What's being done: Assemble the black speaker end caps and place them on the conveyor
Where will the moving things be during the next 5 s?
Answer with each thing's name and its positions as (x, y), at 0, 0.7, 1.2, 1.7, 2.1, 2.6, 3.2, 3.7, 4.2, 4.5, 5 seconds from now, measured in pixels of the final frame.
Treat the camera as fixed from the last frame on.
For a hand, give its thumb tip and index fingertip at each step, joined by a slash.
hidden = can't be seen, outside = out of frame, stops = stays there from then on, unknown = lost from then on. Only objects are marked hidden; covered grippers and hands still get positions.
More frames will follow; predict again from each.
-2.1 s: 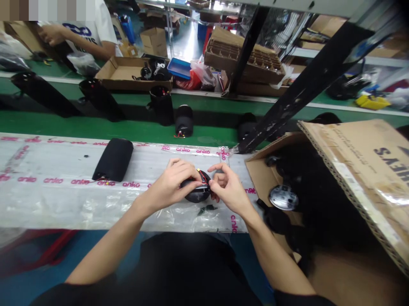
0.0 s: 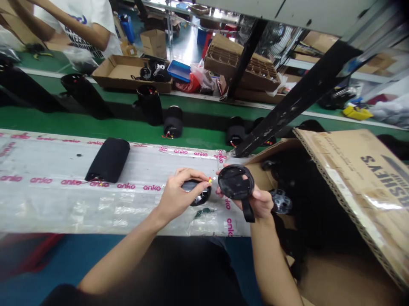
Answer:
black end cap with strap: (235, 182) (219, 193) (230, 183) (225, 183) (223, 185) (224, 183) (210, 186) (199, 189) (209, 187) (202, 189) (196, 188)
left hand: (208, 183)/(207, 181) (208, 182)/(206, 182) (210, 184)/(210, 185) (210, 183)/(211, 184) (206, 182)/(208, 183) (211, 186)/(211, 186) (198, 182)/(200, 181) (178, 182)/(190, 170) (199, 190)/(202, 188) (188, 184)/(190, 176) (182, 182)/(189, 174)
right hand: (245, 182)/(221, 169) (218, 202)/(213, 179) (244, 180)/(222, 165) (234, 190)/(217, 164) (234, 188)/(219, 164) (234, 186)/(220, 165) (203, 206)/(211, 165) (200, 205)/(196, 169) (211, 205)/(208, 167) (204, 203)/(200, 171) (210, 188)/(213, 176)

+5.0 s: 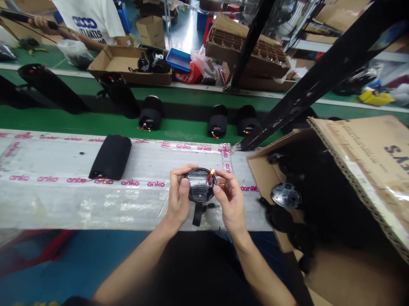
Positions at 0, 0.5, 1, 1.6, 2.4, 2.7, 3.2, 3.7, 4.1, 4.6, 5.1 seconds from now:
black cylindrical speaker body: (200, 189) (200, 186) (200, 187) (201, 188) (200, 186) (200, 187) (197, 189) (165, 114) (157, 94) (142, 97) (142, 97)
black end cap with strap: (201, 184) (202, 183) (200, 184) (201, 184) (200, 183) (201, 185) (201, 186) (162, 97) (154, 76) (134, 77) (134, 77)
black cylindrical speaker body: (150, 113) (150, 113) (150, 113) (150, 113) (150, 113) (150, 113) (150, 113) (150, 113) (150, 113) (109, 99) (130, 128)
black end cap with strap: (286, 196) (286, 196) (286, 196) (286, 196) (286, 196) (286, 196) (286, 196) (279, 198) (267, 194) (234, 178) (236, 178)
left hand: (186, 179)/(193, 171) (205, 179)/(206, 180) (185, 176)/(195, 167) (185, 177)/(190, 174) (187, 179)/(193, 173) (187, 177)/(197, 170) (185, 189)/(193, 160) (178, 131)/(165, 108) (163, 110)/(152, 95) (130, 108)/(105, 99) (146, 132)/(140, 127)
right hand: (215, 185)/(218, 171) (213, 184)/(217, 175) (213, 184)/(212, 176) (215, 184)/(213, 174) (213, 188)/(215, 179) (214, 189)/(216, 179) (242, 186)/(238, 171) (263, 200)/(266, 188) (259, 197)/(254, 190) (228, 184)/(230, 168) (237, 186)/(228, 170)

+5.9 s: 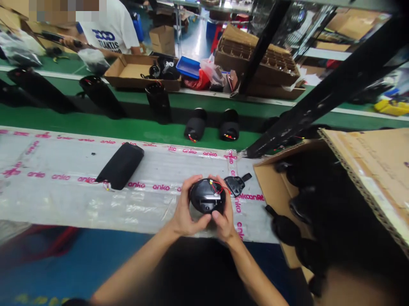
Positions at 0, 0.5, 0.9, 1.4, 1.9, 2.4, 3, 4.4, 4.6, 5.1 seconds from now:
black cylindrical speaker body: (206, 198) (208, 198) (210, 200) (210, 202) (212, 206) (213, 199) (215, 201) (210, 202) stops
black end cap with strap: (235, 184) (235, 184) (235, 184) (235, 184) (235, 184) (231, 196) (240, 204) stops
left hand: (209, 216)/(199, 179) (203, 191)/(211, 178) (210, 188)/(217, 184) (208, 183)/(199, 190) (203, 183)/(197, 190) (231, 214)/(216, 192) (230, 198)/(216, 197) (226, 200)/(222, 197) (226, 201)/(223, 200) (225, 199)/(220, 199)
right hand: (212, 212)/(215, 179) (210, 204)/(214, 182) (229, 184)/(226, 178) (218, 187)/(216, 186) (226, 177)/(223, 179) (227, 194)/(231, 186) (251, 201)/(236, 190) (249, 201)/(239, 183) (248, 203)/(238, 182) (239, 218)/(231, 183)

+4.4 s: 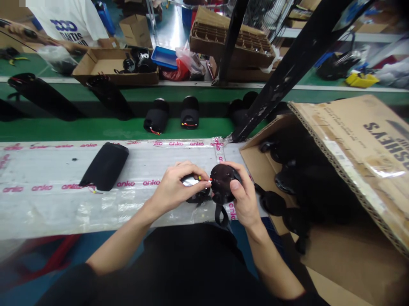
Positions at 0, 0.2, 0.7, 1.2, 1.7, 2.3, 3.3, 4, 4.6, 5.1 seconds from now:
black end cap with strap: (224, 183) (223, 182) (224, 184) (233, 178) (222, 187) (226, 183) (223, 182) (206, 184) (197, 185) (201, 188)
left hand: (210, 183)/(207, 181) (211, 184)/(208, 183) (210, 182)/(204, 183) (203, 180)/(204, 182) (206, 180)/(208, 185) (208, 186)/(212, 183) (204, 182)/(204, 181) (206, 192)/(205, 180) (177, 177)/(185, 168) (191, 180)/(194, 169)
right hand: (229, 179)/(221, 166) (228, 181)/(220, 164) (220, 195)/(213, 166) (233, 188)/(224, 161) (206, 198)/(218, 166) (219, 195)/(215, 165) (217, 190)/(217, 164) (191, 206)/(204, 165) (181, 200)/(201, 168) (188, 200)/(209, 170)

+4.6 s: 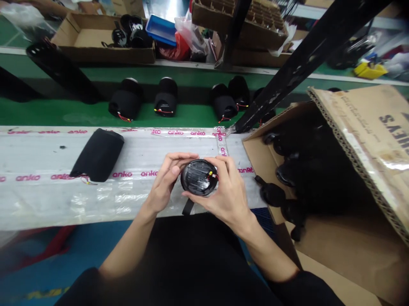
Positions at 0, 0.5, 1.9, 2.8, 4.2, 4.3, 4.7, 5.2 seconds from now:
black cylindrical speaker body: (194, 178) (203, 182) (204, 177) (203, 179) (202, 176) (202, 177) (201, 177) (196, 177)
left hand: (180, 169)/(189, 159) (195, 173)/(199, 160) (203, 179)/(205, 182) (202, 171)/(207, 179) (199, 175)/(202, 176) stops
right hand: (184, 192)/(205, 159) (191, 192)/(214, 162) (195, 189)/(216, 163) (194, 188)/(210, 161) (195, 187)/(211, 160) (195, 187)/(211, 160) (194, 187)/(209, 161) (191, 188)/(206, 162)

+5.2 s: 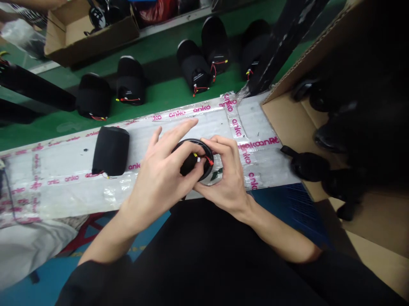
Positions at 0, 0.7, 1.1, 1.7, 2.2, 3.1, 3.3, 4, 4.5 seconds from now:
black cylindrical speaker body: (194, 162) (198, 162) (197, 163) (196, 160) (197, 162) (195, 164) (196, 163) (196, 167) (203, 162)
black end cap with strap: (196, 160) (199, 160) (198, 161) (196, 158) (197, 159) (195, 161) (196, 160) (196, 163) (207, 158)
left hand: (197, 157)/(200, 158) (194, 165)/(198, 164) (195, 163)/(196, 162) (197, 160)/(198, 159) (175, 152)/(192, 141) (171, 163)/(183, 148) (192, 188)/(184, 148) (173, 160)/(188, 140) (68, 91)/(47, 83)
right hand: (193, 173)/(201, 141) (191, 175)/(198, 143) (192, 174)/(201, 143) (195, 173)/(201, 141) (207, 168)/(205, 135) (211, 157)/(208, 143) (211, 157)/(208, 143) (209, 159)/(208, 144) (205, 178)/(206, 149)

